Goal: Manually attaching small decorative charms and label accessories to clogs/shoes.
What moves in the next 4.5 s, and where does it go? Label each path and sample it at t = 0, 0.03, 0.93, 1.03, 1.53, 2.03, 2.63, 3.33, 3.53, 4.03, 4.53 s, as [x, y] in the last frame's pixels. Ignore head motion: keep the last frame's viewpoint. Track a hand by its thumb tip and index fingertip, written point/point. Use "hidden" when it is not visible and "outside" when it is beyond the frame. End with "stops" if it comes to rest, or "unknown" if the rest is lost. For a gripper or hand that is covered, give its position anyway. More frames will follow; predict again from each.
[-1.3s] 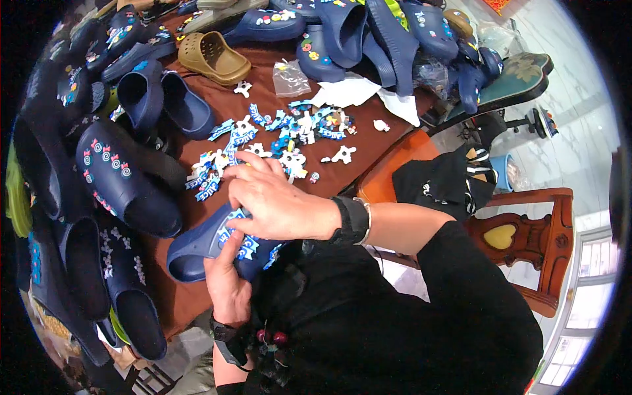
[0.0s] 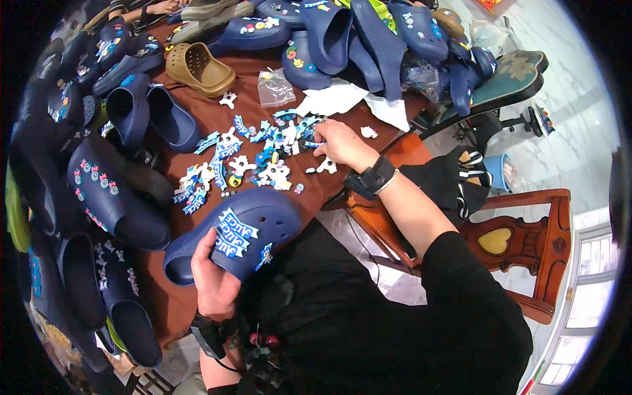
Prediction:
navy clog with blue-and-white JUICE labels: [235, 235] [234, 236] [230, 237] [229, 237] [232, 234] [233, 236] [227, 244] [223, 239] stops
blue-and-white JUICE label charm: [312, 144] [312, 145] [255, 215] [253, 216] [255, 210] [248, 211] [235, 216] [233, 207] stops
blue-and-white JUICE label charm: hidden hidden hidden hidden hidden hidden hidden hidden hidden [305, 115] [272, 211]
right hand: [315, 151]/[319, 139] [316, 150]/[320, 139] [266, 217]/[269, 211] [267, 219]/[271, 211] [262, 214]/[258, 175] [255, 216]/[254, 180] [285, 137]/[280, 128] [317, 112]/[318, 108] [317, 125]/[315, 116] [316, 122]/[316, 117] [274, 216]/[272, 211]

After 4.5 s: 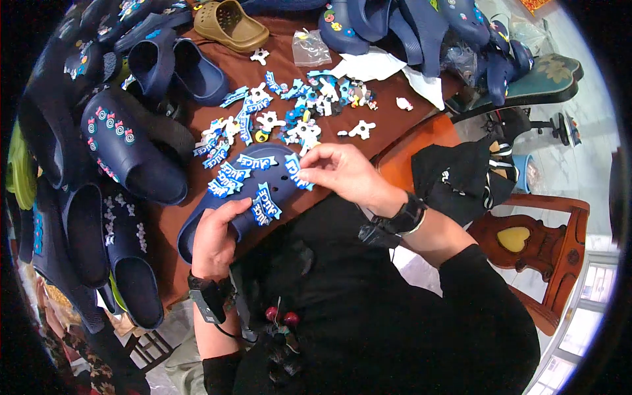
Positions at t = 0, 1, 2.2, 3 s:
blue-and-white JUICE label charm: [298, 171] [272, 188] stops
blue-and-white JUICE label charm: [319, 74] [319, 74] [318, 59] [281, 176]
right hand: [301, 176]/[298, 171] [278, 189]/[282, 141] [317, 59]/[319, 58] [287, 178]/[288, 168]

